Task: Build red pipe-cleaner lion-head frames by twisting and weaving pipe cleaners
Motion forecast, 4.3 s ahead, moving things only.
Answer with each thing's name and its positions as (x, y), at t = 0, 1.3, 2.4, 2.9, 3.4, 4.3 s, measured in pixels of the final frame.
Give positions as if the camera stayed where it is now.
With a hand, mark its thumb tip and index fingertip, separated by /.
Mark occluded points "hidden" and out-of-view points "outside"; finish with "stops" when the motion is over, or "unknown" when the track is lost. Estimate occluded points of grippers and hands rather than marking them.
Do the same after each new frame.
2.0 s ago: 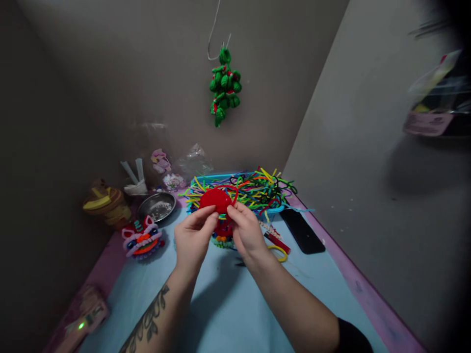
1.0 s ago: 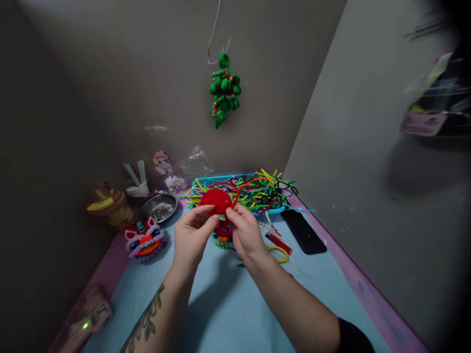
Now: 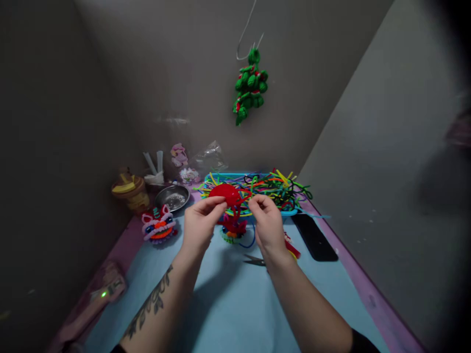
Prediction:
left hand: (228, 205)/(225, 200) (225, 202)/(220, 197) stops
right hand: (250, 201)/(252, 203) (274, 196)/(271, 193) (239, 210)/(236, 211) (247, 205)/(251, 193) (258, 203)/(262, 193) (248, 208)/(247, 205)

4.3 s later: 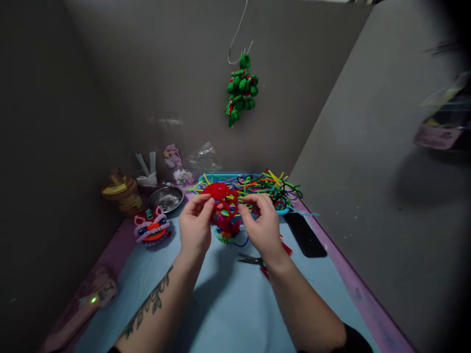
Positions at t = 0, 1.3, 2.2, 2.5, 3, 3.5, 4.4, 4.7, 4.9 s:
red woven pipe-cleaner frame: (219, 195) (227, 198) (229, 197) (226, 195) (218, 194) (215, 193) (230, 194) stops
left hand: (215, 199)/(210, 197) (228, 209)/(225, 203) (229, 208)/(225, 203) (225, 206)/(221, 200) (208, 197)/(209, 193) (204, 195)/(207, 192) (226, 208)/(226, 200) (227, 208)/(229, 203) (229, 208)/(228, 199)
right hand: (241, 207)/(240, 204) (244, 206)/(240, 207) (238, 206)/(237, 212) (244, 204)/(238, 208) (234, 214)/(230, 219) (302, 186)/(297, 188) (237, 204)/(238, 206) (239, 201)/(243, 210) (239, 201)/(239, 206)

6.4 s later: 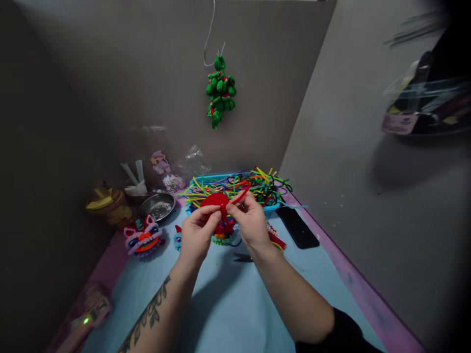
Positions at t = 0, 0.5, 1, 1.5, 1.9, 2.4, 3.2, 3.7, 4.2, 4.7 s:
left hand: (220, 213)/(219, 208) (222, 216)/(215, 210) (218, 212)/(210, 196) (218, 210)/(208, 200) (210, 209)/(205, 201) (217, 213)/(212, 205) (217, 212)/(213, 205) (217, 212)/(210, 206) (213, 209)/(201, 208) (214, 208)/(200, 196)
right hand: (226, 205)/(230, 205) (231, 199)/(236, 207) (234, 195)/(228, 201) (229, 198)/(226, 208) (227, 204)/(233, 206) (223, 210)/(220, 211) (225, 206)/(223, 208) (226, 204)/(225, 208) (223, 208)/(224, 210) (224, 209)/(223, 211)

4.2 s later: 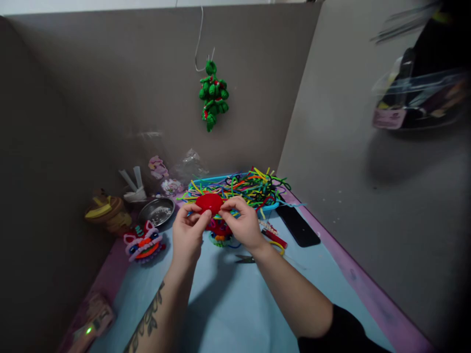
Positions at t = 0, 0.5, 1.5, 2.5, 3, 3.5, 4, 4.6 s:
red woven pipe-cleaner frame: (210, 204) (208, 205) (210, 205) (201, 207) (201, 208) (207, 209) (211, 212) (207, 208)
left hand: (211, 212)/(199, 211) (211, 211)/(198, 200) (211, 213)/(205, 205) (204, 210)/(195, 206) (203, 209)/(196, 206) (206, 210)/(199, 206) stops
right hand: (221, 211)/(222, 212) (222, 211)/(221, 214) (221, 209)/(220, 216) (231, 208)/(223, 209) (235, 210)/(228, 209) (224, 212)/(227, 211) (222, 218)/(222, 216) (209, 229)/(202, 233)

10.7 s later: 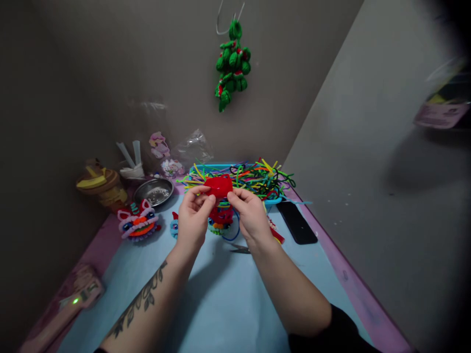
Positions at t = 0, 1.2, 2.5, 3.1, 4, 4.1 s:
left hand: (216, 196)/(208, 190) (212, 193)/(201, 182) (212, 193)/(205, 185) (218, 198)/(214, 188) (214, 196)/(213, 192) (212, 196)/(210, 191)
right hand: (227, 194)/(229, 197) (238, 191)/(236, 185) (236, 190)/(236, 194) (228, 194)/(230, 200) (227, 197)/(228, 203) (225, 198)/(226, 204)

